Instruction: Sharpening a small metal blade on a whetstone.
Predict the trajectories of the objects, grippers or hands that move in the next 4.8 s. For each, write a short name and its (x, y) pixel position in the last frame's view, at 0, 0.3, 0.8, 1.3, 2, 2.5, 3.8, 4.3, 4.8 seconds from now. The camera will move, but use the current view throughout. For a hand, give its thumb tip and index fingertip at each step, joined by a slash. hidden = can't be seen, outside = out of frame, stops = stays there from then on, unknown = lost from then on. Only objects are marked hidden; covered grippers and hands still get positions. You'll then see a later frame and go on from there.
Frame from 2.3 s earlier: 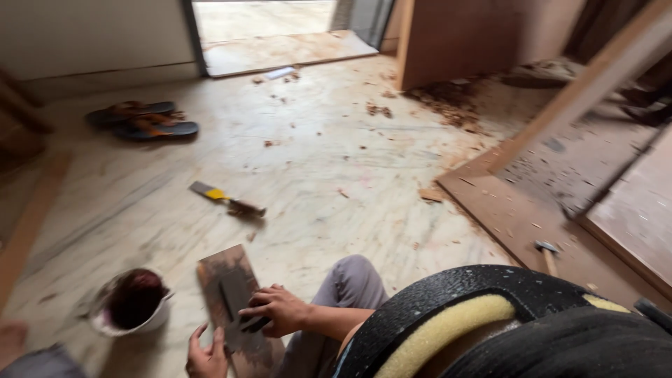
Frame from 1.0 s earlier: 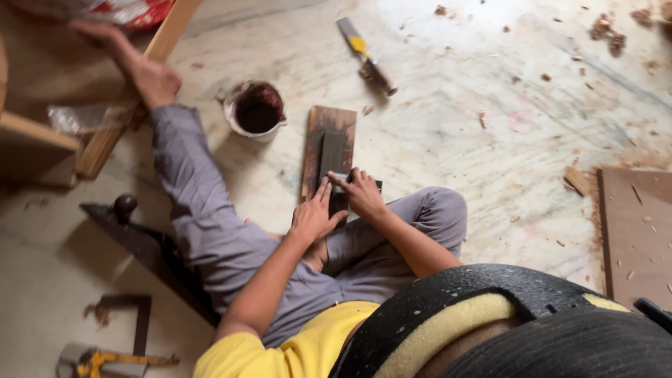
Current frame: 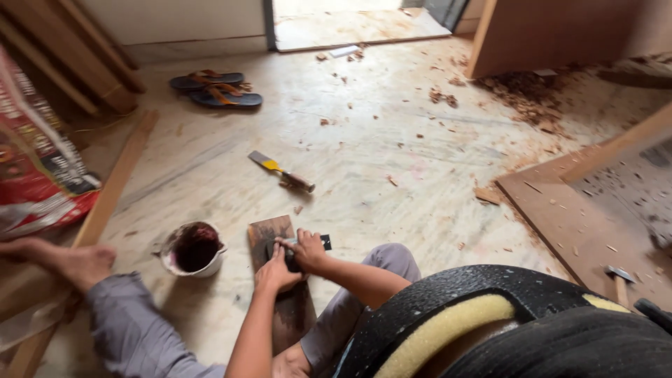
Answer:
flat slotted metal plane blade: (304, 244) (305, 268) (305, 272) (298, 265) (295, 276) (292, 280) (293, 261) (293, 258) (298, 266)
left hand: (302, 280)/(277, 242) (302, 308)/(274, 266) (304, 313)/(275, 275) (308, 307)/(267, 273) (306, 317)/(264, 282) (306, 327)/(260, 288) (307, 310)/(278, 289) (301, 300)/(281, 288) (303, 306)/(270, 277)
right hand: (294, 255)/(273, 239) (297, 278)/(273, 264) (293, 282)/(271, 266) (296, 276)/(267, 262) (294, 288)/(266, 271) (290, 288)/(262, 274) (286, 271)/(270, 259) (285, 268)/(270, 257) (288, 276)/(273, 262)

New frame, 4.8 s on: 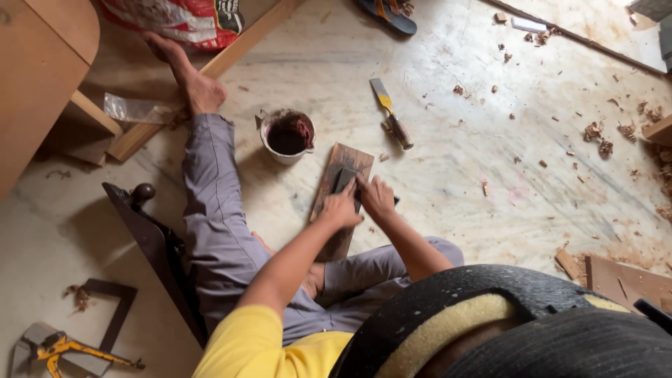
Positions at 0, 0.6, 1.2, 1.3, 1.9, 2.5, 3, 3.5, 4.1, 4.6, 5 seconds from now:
flat slotted metal plane blade: (376, 192) (370, 225) (373, 196) (373, 184) (378, 193) (361, 190) (367, 193) (367, 205) (372, 182) (374, 175) (376, 182)
left hand: (359, 225)/(349, 183) (355, 250)/(343, 204) (354, 232)/(343, 192) (353, 221)/(344, 193) (355, 227)/(352, 182) (349, 227)/(352, 190) (340, 218)/(339, 187) (345, 225)/(339, 186) (350, 211)/(344, 172) (350, 204)/(346, 165) (350, 217)/(349, 171)
right hand: (361, 194)/(358, 174) (354, 222)/(349, 202) (359, 197)/(354, 177) (359, 186)/(354, 167) (361, 194)/(360, 174) (362, 201)/(355, 191) (360, 202)/(346, 175) (356, 208)/(343, 183) (358, 187)/(351, 162) (361, 180)/(352, 153) (362, 186)/(354, 160)

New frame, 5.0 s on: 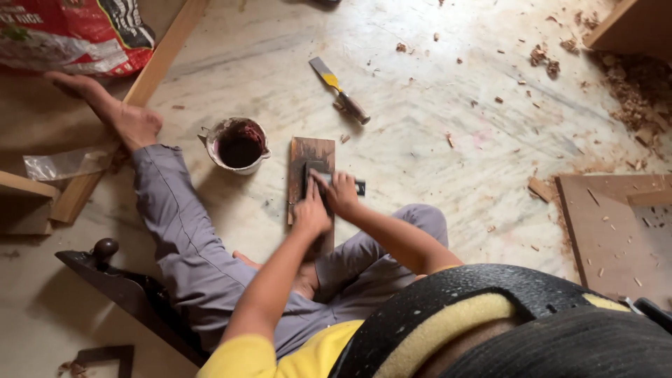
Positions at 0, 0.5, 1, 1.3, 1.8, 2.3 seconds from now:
flat slotted metal plane blade: (339, 184) (340, 183) (337, 187) (335, 190) (327, 226) (329, 225)
left hand: (325, 225)/(310, 181) (326, 218)/(311, 182) (324, 222)/(309, 181) (321, 229)/(306, 185) (312, 231)/(306, 226) (306, 227)/(304, 230)
right hand: (329, 191)/(312, 170) (331, 194)/(313, 172) (329, 192)/(312, 171) (330, 193)/(309, 174) (341, 230)/(323, 224) (328, 239)/(322, 209)

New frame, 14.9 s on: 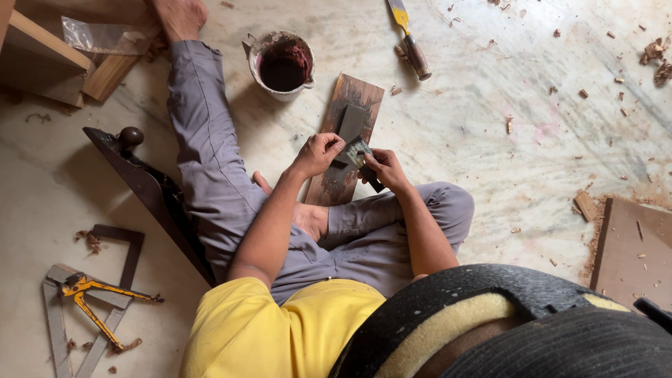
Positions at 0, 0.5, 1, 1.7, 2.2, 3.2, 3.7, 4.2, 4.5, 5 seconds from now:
flat slotted metal plane blade: (364, 163) (372, 163) (387, 138) (383, 156) (394, 141) (397, 119) (383, 120) (386, 124) (386, 138) (390, 128)
left hand: (343, 142)/(342, 146) (339, 166)/(347, 157) (351, 171)/(359, 127) (351, 190)/(355, 145) (366, 166)/(370, 126) (370, 152)/(370, 99) (357, 160)/(356, 110) (361, 160)/(358, 112) (358, 175)/(357, 125) (367, 166)/(360, 122)
right hand: (365, 154)/(357, 157) (362, 167)/(356, 144) (369, 141)/(367, 117) (371, 154)/(364, 131) (378, 140)/(376, 116) (377, 120)/(380, 103) (364, 124)/(361, 101) (372, 121)/(365, 102) (367, 136)/(366, 112) (369, 127)/(369, 106)

